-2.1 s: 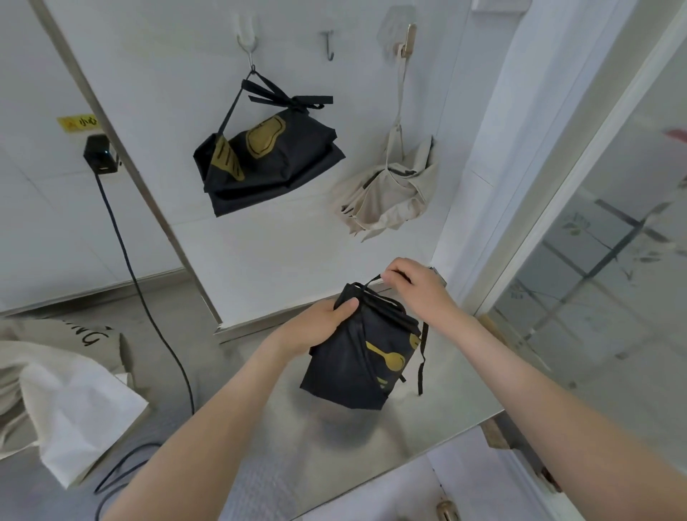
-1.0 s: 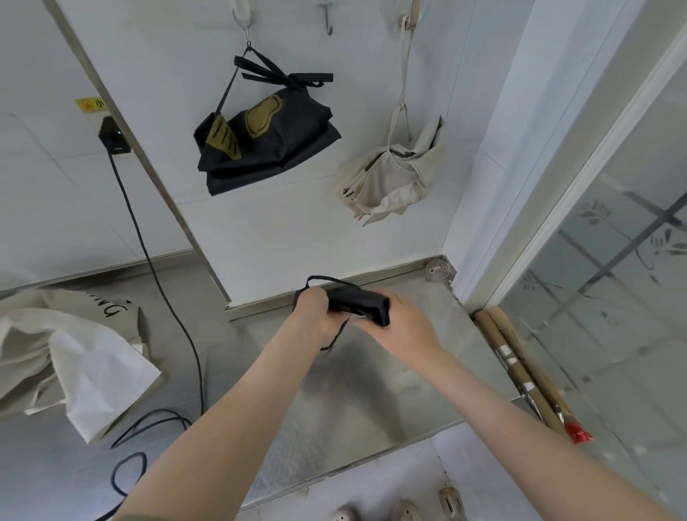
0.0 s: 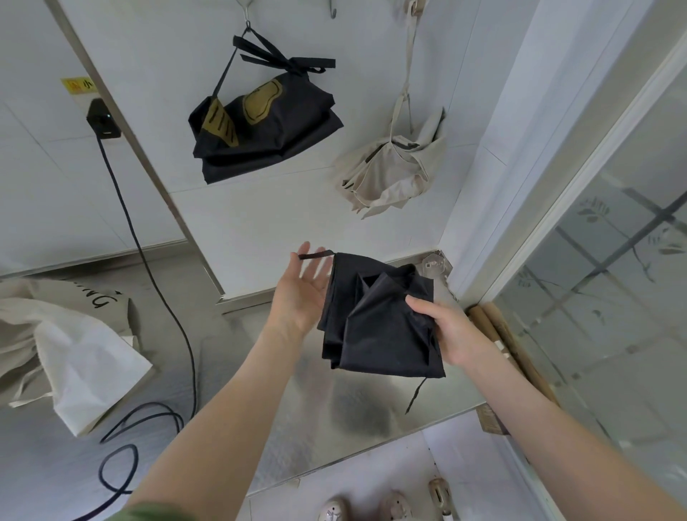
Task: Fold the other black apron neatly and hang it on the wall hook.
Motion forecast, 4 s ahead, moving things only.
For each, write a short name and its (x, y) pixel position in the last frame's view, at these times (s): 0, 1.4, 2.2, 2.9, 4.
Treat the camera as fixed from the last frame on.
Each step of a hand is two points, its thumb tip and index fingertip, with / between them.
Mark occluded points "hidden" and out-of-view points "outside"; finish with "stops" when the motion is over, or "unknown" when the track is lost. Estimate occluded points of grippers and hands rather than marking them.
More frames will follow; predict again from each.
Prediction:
black apron with gold print: (380, 317) (328, 381) (332, 385) (329, 376) (318, 360)
left hand: (296, 252)/(316, 245) (341, 386)/(340, 387) (305, 356)/(293, 358) (305, 344)/(299, 347) (336, 391)/(330, 389)
right hand: (403, 301)/(394, 297) (355, 380)/(362, 346) (330, 347)/(327, 353) (358, 369)/(364, 370) (371, 373)/(364, 369)

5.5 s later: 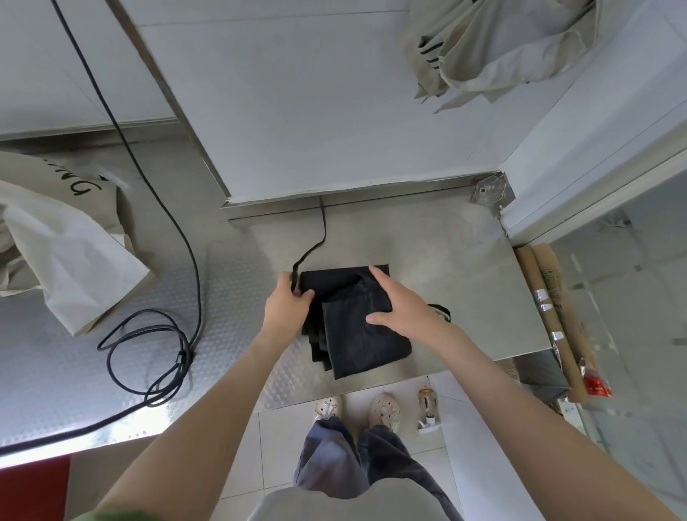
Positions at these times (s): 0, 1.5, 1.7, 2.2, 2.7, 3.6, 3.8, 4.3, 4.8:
black apron with gold print: (352, 320) (351, 318) (352, 320) (355, 317) (360, 301) (356, 303) (370, 299) stops
left hand: (311, 289)/(301, 282) (333, 284)/(323, 286) (339, 288)/(328, 279) (327, 264)/(325, 250) (288, 283)/(288, 303) (298, 281)/(301, 291) (317, 292)/(312, 304) (295, 287)/(292, 308) (270, 267)/(283, 290)
right hand: (367, 316)/(369, 265) (354, 305)/(354, 306) (372, 305)/(365, 291) (369, 287)/(367, 288) (379, 262)/(383, 267) (319, 321)/(347, 285) (320, 327)/(350, 280) (360, 321)/(343, 285) (338, 345)/(328, 303)

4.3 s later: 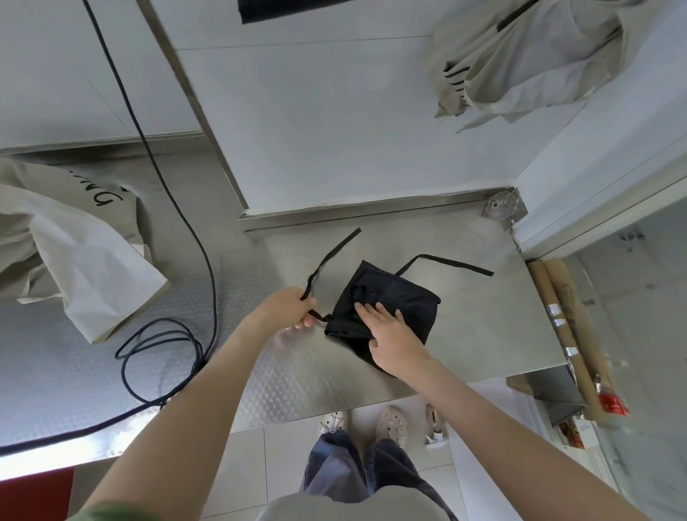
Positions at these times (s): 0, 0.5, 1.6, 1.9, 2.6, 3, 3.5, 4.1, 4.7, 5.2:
black apron with gold print: (386, 312) (382, 311) (387, 329) (389, 332) (382, 332) (380, 338) (370, 317) (368, 326) stops
left hand: (311, 299)/(308, 320) (286, 278)/(299, 302) (373, 319)/(373, 297) (362, 314)/(363, 283) (367, 309)/(368, 303) (376, 313)/(360, 293) (374, 282)/(363, 275) (313, 271)/(315, 264) (278, 296)/(282, 300) (333, 266)/(336, 282)
right hand: (375, 334)/(358, 298) (353, 358)/(343, 315) (383, 285)/(387, 301) (394, 285)/(379, 280) (383, 299)/(393, 253) (395, 300)/(400, 295) (435, 304)/(444, 319) (342, 348)/(354, 309) (346, 360)/(347, 309) (402, 316)/(405, 319)

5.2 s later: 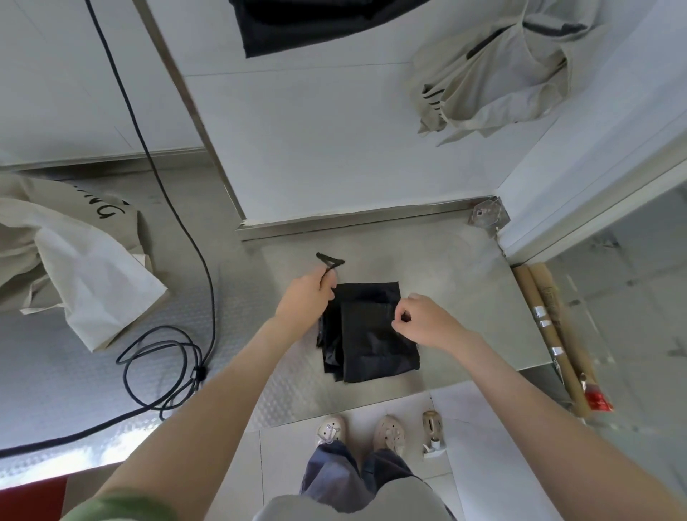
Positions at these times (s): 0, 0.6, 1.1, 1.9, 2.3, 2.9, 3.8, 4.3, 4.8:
black apron with gold print: (365, 332) (365, 332) (364, 335) (376, 342) (365, 338) (369, 304) (390, 338) (390, 338) (402, 337)
left hand: (328, 271)/(331, 286) (319, 214)/(322, 235) (384, 216)/(383, 232) (399, 327)/(378, 303) (362, 318)/(345, 292) (362, 285)/(357, 278) (321, 282)/(321, 305) (378, 258)/(377, 281) (452, 304)/(439, 310)
right hand: (395, 319)/(398, 322) (339, 323)/(343, 275) (344, 335)/(328, 290) (424, 325)/(424, 300) (454, 340)/(440, 337) (439, 338)/(426, 340) (378, 344)/(376, 335) (417, 302)/(409, 301) (430, 292)/(440, 297)

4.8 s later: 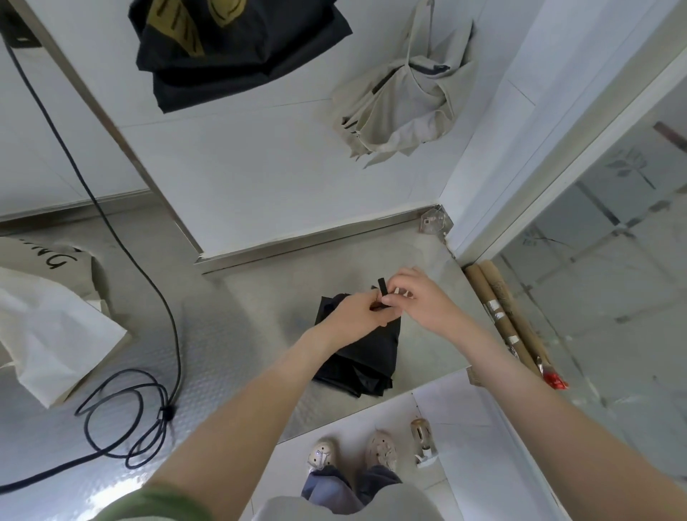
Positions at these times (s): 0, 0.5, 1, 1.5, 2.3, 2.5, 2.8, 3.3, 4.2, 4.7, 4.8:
black apron with gold print: (360, 346) (353, 350) (352, 350) (353, 346) (356, 331) (355, 330) (358, 330) (358, 334) (356, 333) (370, 328) (370, 330)
left hand: (401, 308)/(390, 315) (379, 293)/(378, 313) (383, 317)/(384, 323) (383, 306)/(378, 311) (305, 331)/(303, 340) (306, 327)/(306, 336) (329, 330)/(320, 337) (316, 354)/(314, 348) (300, 334)/(304, 336) (327, 323)/(329, 326) (322, 321)/(325, 322)
right hand: (381, 300)/(389, 303) (389, 322)/(388, 333) (387, 322)/(388, 332) (402, 288)/(399, 296) (421, 317)/(417, 323) (421, 323)/(427, 312) (384, 328)/(385, 302) (370, 355)/(373, 352) (358, 361)/(370, 346) (344, 341)/(349, 329) (357, 337)/(353, 326)

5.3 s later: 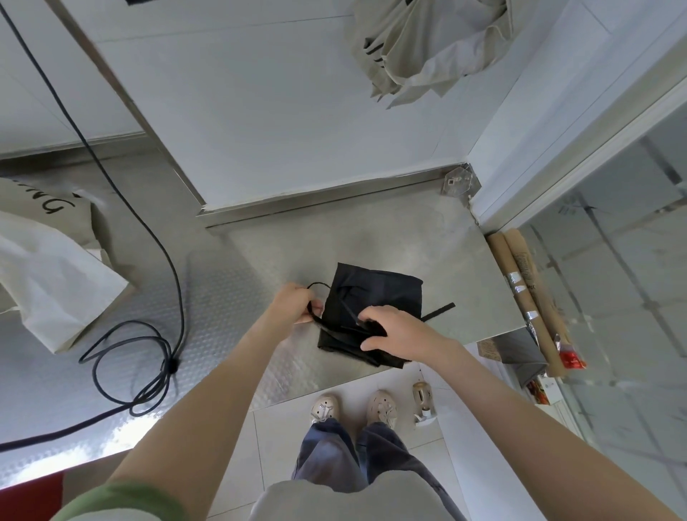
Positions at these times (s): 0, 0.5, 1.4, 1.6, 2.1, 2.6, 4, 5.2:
black apron with gold print: (370, 312) (369, 314) (381, 316) (379, 317) (374, 312) (373, 309) (381, 296) (391, 299)
left hand: (309, 299)/(315, 300) (335, 265)/(339, 282) (385, 272)/(401, 278) (425, 301)/(415, 308) (395, 261)/(397, 283) (398, 287)/(394, 289) (349, 268)/(336, 281) (387, 289)/(391, 288)
right hand: (361, 344)/(357, 320) (387, 326)/(398, 327) (414, 278)/(409, 290) (404, 261)/(398, 270) (421, 275)/(413, 287) (406, 291)/(402, 303) (436, 297)/(429, 307) (401, 282)/(391, 282)

